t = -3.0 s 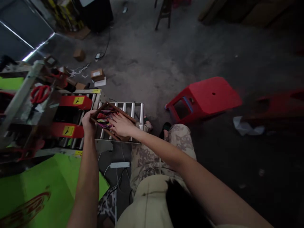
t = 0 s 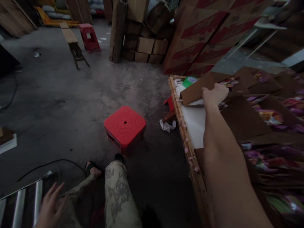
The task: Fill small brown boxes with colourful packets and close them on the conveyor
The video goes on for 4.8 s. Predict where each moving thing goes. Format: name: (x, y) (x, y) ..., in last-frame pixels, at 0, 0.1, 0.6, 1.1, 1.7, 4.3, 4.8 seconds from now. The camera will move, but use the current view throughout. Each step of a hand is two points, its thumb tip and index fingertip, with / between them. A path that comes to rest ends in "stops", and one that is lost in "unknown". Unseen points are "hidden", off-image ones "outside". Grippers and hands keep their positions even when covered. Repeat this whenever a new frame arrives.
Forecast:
small brown box of colourful packets: (207, 87) (206, 84) (67, 189) outside outside hidden hidden
small brown box of colourful packets: (249, 119) (249, 119) hidden hidden hidden (228, 120) (37, 212)
left hand: (69, 199)/(69, 182) (88, 185)/(88, 173) (52, 176)/(76, 174) unknown
right hand: (203, 90)/(213, 88) (201, 88)/(210, 87) outside outside outside (226, 119)/(249, 118) outside

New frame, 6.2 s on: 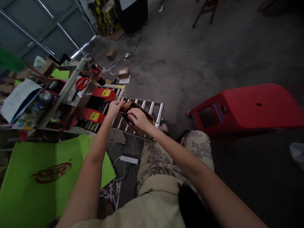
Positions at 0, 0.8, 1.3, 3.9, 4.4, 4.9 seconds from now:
small brown box of colourful packets: hidden hidden hidden outside (141, 114) (141, 114)
left hand: (124, 101)/(124, 107) (124, 103)/(124, 101) (129, 102)/(128, 100) (248, 104)/(248, 111) unknown
right hand: (129, 114)/(126, 114) (134, 121)/(131, 111) (135, 121)/(133, 114) outside (156, 124)/(155, 126) (133, 119)/(132, 110)

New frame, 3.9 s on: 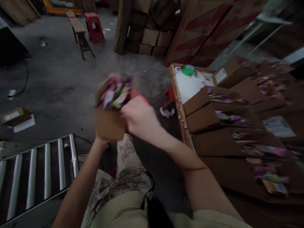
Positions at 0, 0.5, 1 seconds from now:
small brown box of colourful packets: (114, 106) (13, 188) (32, 177)
right hand: (123, 114)/(121, 116) (48, 180)/(53, 180) (19, 194)/(16, 180)

